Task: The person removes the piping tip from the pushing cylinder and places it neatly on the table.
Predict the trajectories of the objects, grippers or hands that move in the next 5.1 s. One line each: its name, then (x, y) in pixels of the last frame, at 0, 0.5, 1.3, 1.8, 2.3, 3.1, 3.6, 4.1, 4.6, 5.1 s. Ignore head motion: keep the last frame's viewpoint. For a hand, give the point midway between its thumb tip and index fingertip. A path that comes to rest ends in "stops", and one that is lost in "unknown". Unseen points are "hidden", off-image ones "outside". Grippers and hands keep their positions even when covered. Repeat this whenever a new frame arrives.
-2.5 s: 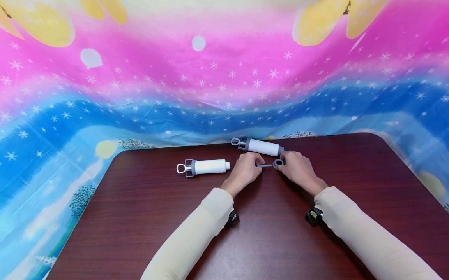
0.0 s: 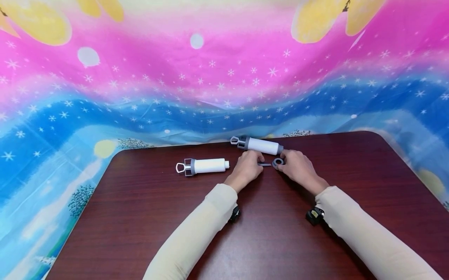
white pushing cylinder with plunger: (258, 145) (258, 145) (259, 145) (259, 145) (259, 146) (259, 143) (252, 147) (240, 155) (232, 163) (227, 167)
gray screw ring: (281, 149) (281, 149) (280, 149) (280, 149) (280, 148) (282, 145) (278, 146) (270, 153) (263, 159) (259, 163)
left hand: (265, 164) (265, 163) (264, 146) (267, 146) (265, 145) (266, 143) (260, 146) (249, 155) (241, 164) (236, 168)
right hand: (282, 163) (283, 161) (283, 150) (278, 148) (275, 148) (278, 146) (273, 147) (265, 153) (258, 161) (255, 165)

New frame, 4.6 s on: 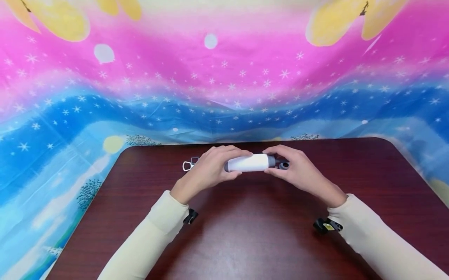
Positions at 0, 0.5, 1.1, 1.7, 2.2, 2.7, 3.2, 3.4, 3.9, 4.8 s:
white pushing cylinder with plunger: (240, 163) (235, 167) stops
gray screw ring: (272, 161) (267, 164) (267, 166) stops
left hand: (249, 165) (244, 169) (242, 171) stops

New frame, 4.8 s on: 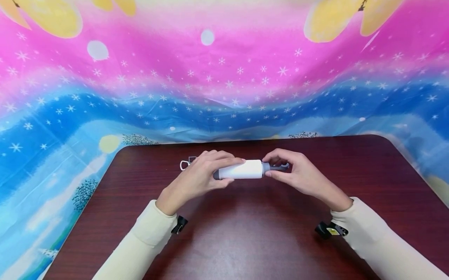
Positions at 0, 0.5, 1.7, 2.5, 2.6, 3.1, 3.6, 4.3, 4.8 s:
white pushing cylinder with plunger: (232, 170) (233, 169) (232, 170) (232, 170) (232, 170) (230, 170) (228, 170) (217, 176) (210, 181)
left hand: (240, 172) (241, 172) (240, 173) (240, 173) (240, 173) (238, 172) (236, 171) (225, 177) (219, 180)

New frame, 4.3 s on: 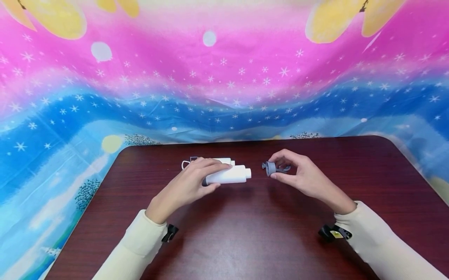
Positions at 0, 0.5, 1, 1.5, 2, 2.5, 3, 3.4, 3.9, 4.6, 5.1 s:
white pushing cylinder with plunger: (219, 176) (212, 181) (208, 185) stops
left hand: (226, 177) (220, 180) (216, 184) (215, 187) (216, 188) (215, 187) (215, 188) (216, 188) (217, 188) (225, 186) (238, 185)

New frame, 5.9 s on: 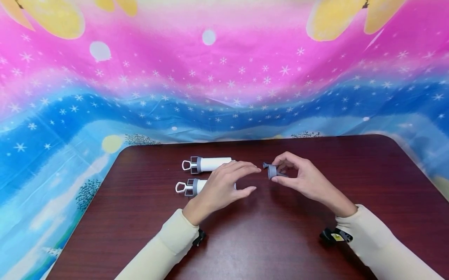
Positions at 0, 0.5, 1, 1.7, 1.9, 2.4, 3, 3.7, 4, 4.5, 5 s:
gray piping tip: (281, 173) (279, 174) (277, 174) (275, 173) (274, 172) (273, 173) (272, 173) (272, 175) (272, 176) (262, 176) (261, 177)
left hand: (260, 179) (267, 176) (270, 175) (270, 174) (269, 174) (268, 171) (267, 170) (267, 173) (268, 175) stops

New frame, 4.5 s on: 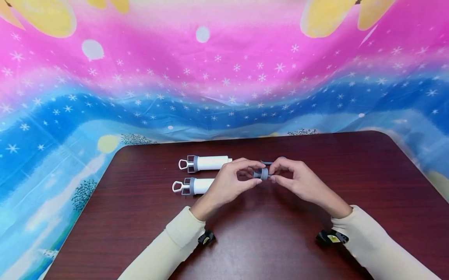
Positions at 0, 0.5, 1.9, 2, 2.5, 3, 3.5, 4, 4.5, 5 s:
gray piping tip: (258, 174) (257, 175) (269, 173) (269, 173) (269, 173) (259, 172) (261, 171) (264, 175) (267, 177) (270, 180)
gray screw ring: (264, 173) (263, 174) (263, 171) (263, 171) (264, 170) (270, 170) (276, 171) (281, 172) (285, 174) (289, 178)
left hand: (266, 174) (265, 174) (265, 171) (265, 171) (263, 169) (259, 167) (262, 169) (266, 175) (268, 179) (271, 181)
right hand: (272, 177) (271, 178) (267, 173) (266, 173) (267, 173) (273, 172) (279, 170) (285, 172) (290, 174) (292, 178)

